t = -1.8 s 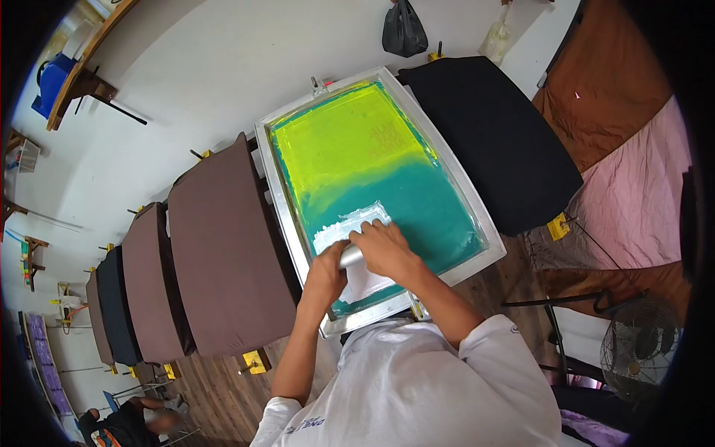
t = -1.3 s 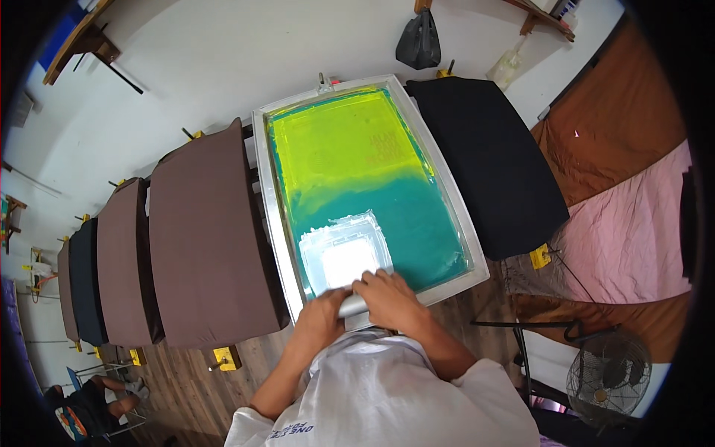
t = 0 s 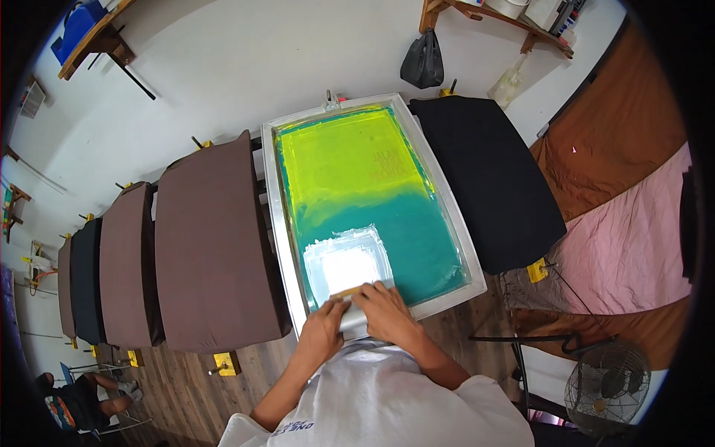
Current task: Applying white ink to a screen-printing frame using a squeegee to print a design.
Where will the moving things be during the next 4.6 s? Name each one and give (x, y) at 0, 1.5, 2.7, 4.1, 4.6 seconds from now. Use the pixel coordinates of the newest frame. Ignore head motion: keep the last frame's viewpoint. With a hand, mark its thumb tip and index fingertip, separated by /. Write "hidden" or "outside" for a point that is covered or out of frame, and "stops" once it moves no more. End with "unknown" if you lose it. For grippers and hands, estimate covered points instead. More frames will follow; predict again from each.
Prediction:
squeegee with aluminium handle and yellow blade: (352, 311) (364, 313) (361, 287) (358, 291) (361, 322)
left hand: (336, 330)/(347, 302) (346, 328)/(356, 301) (344, 307)/(351, 281) (341, 306)/(350, 286) (343, 339)/(355, 311)
right hand: (371, 317)/(359, 303) (386, 316)/(365, 300) (381, 297)/(359, 277) (377, 292)/(363, 284) (380, 322)/(367, 310)

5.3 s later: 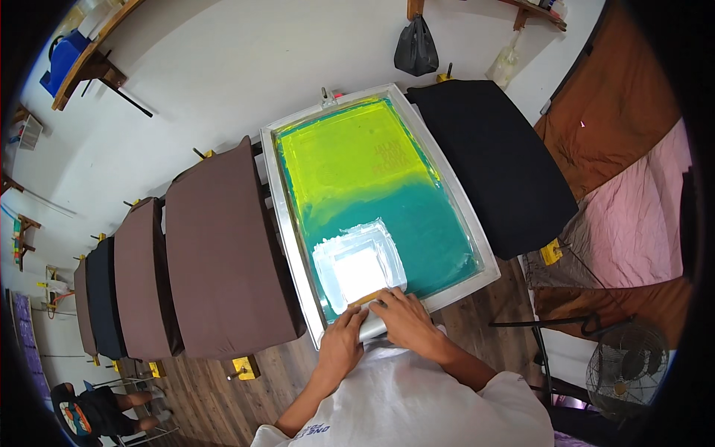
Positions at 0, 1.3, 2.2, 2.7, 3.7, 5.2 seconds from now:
squeegee with aluminium handle and yellow blade: (371, 316) (360, 276) (360, 282) (362, 290) (366, 295) (367, 308)
left hand: (353, 338)/(363, 309) (343, 295)/(351, 265) (345, 303)/(352, 272) (348, 311)/(355, 278) (350, 322)/(360, 287) (354, 335)/(362, 300)
right hand: (391, 321)/(375, 307) (380, 279)/(361, 263) (377, 291)/(361, 274) (380, 293)/(363, 279) (380, 299)/(367, 286) (385, 314)/(369, 297)

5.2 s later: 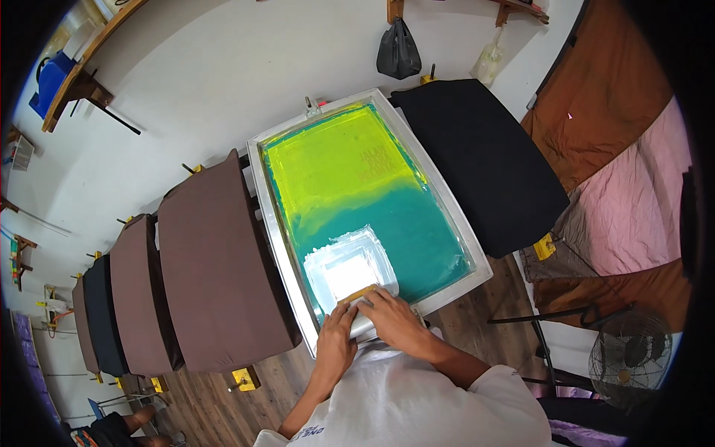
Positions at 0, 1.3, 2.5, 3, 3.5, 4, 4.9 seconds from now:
squeegee with aluminium handle and yellow blade: (361, 314) (369, 325) (352, 279) (358, 291) (357, 284) (358, 286) (356, 261)
left hand: (349, 341)/(355, 306) (356, 350)/(361, 316) (336, 296)/(344, 270) (339, 308)/(351, 281) (340, 303)/(349, 278) (342, 303)/(351, 284) (341, 275)/(346, 260)
right hand: (379, 319)/(362, 302) (389, 329)/(371, 314) (372, 281)/(352, 268) (380, 290)/(358, 280) (376, 288)/(359, 274) (378, 287)/(362, 279) (371, 260)/(351, 250)

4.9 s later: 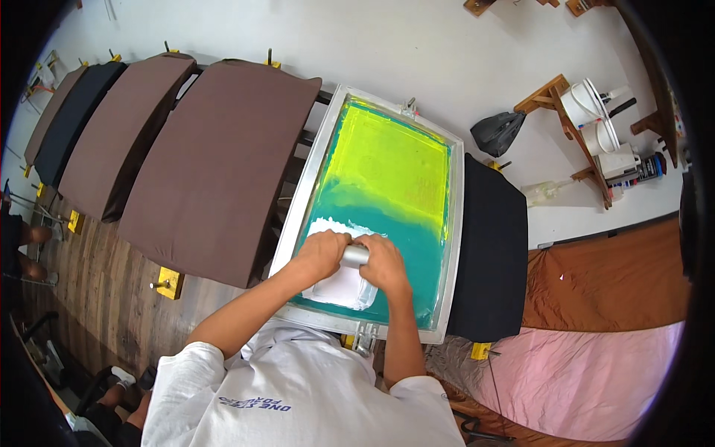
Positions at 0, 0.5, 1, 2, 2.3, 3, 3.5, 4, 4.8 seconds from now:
squeegee with aluminium handle and yellow blade: (354, 255) (347, 303) (336, 310) (347, 266) (339, 291) (345, 277) (332, 287) (340, 270) (341, 283)
left hand: (334, 256)/(346, 247) (321, 308)/(338, 297) (313, 320)/(335, 297) (323, 266)/(344, 255) (317, 293)/(337, 279) (317, 285)/(346, 269) (301, 295)/(331, 278) (324, 281)/(339, 262) (318, 285)/(344, 271)
right hand: (366, 263)/(357, 242) (360, 312)/(349, 294) (351, 331)/(343, 304) (364, 275)/(356, 255) (354, 305)/(348, 282) (347, 289)/(350, 276) (339, 299)/(337, 281) (350, 294)/(345, 266) (358, 302)/(349, 277)

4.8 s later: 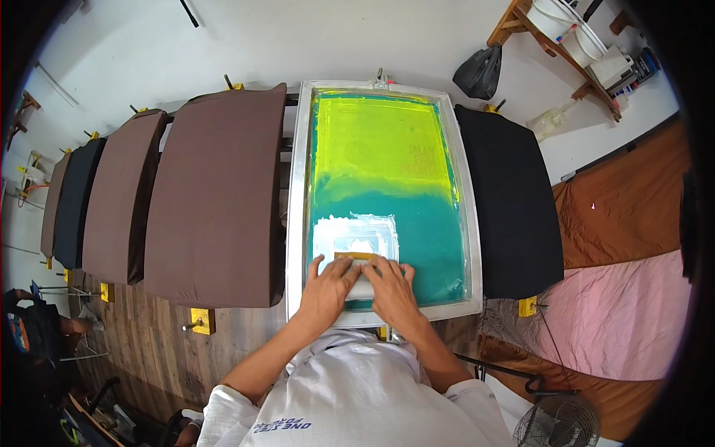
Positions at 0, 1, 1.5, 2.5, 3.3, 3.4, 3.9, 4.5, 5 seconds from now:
squeegee with aluminium handle and yellow blade: (357, 277) (348, 238) (360, 258) (359, 268) (349, 272) (352, 274) (357, 285) (371, 240) (381, 220)
left hand: (336, 286)/(357, 264) (323, 243)/(336, 235) (332, 265)/(352, 246) (336, 282)/(359, 256) (342, 288)/(350, 265) (344, 290)/(354, 267) (341, 301)/(357, 278) (349, 245)/(368, 233) (356, 227)/(372, 219)
right hand: (381, 292)/(365, 269) (368, 244)/(357, 232) (378, 263)/(364, 250) (368, 273)/(366, 259) (368, 294)/(356, 266) (369, 299)/(360, 269) (375, 300)/(363, 282) (395, 246)/(380, 231) (401, 232)/(388, 221)

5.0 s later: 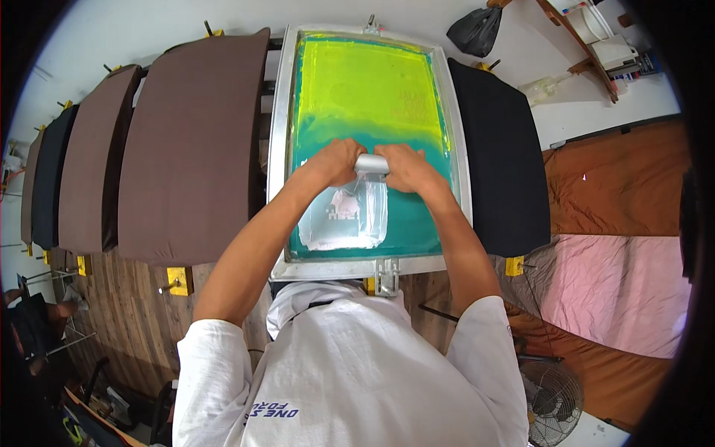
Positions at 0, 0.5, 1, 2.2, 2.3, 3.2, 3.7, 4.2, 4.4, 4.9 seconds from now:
squeegee with aluminium handle and yellow blade: (371, 164) (374, 188) (377, 250) (351, 232) (356, 233) (344, 177) (343, 208) (343, 215) (343, 195) (340, 193)
left hand: (344, 170)/(362, 163) (343, 197)/(366, 184) (358, 245)/(370, 240) (319, 251)/(347, 221) (324, 249)/(352, 219) (314, 189)/(332, 176) (313, 230)/(338, 197) (317, 234)/(338, 203) (319, 203)/(336, 183) (314, 199)/(335, 181)
right hand: (392, 178)/(379, 165) (391, 200)/(381, 184) (393, 260)/(384, 241) (355, 238)/(356, 225) (359, 236)/(361, 223) (374, 190)/(361, 179) (354, 219)/(347, 203) (363, 220)/(347, 203) (370, 201)/(348, 184) (358, 203)/(344, 184)

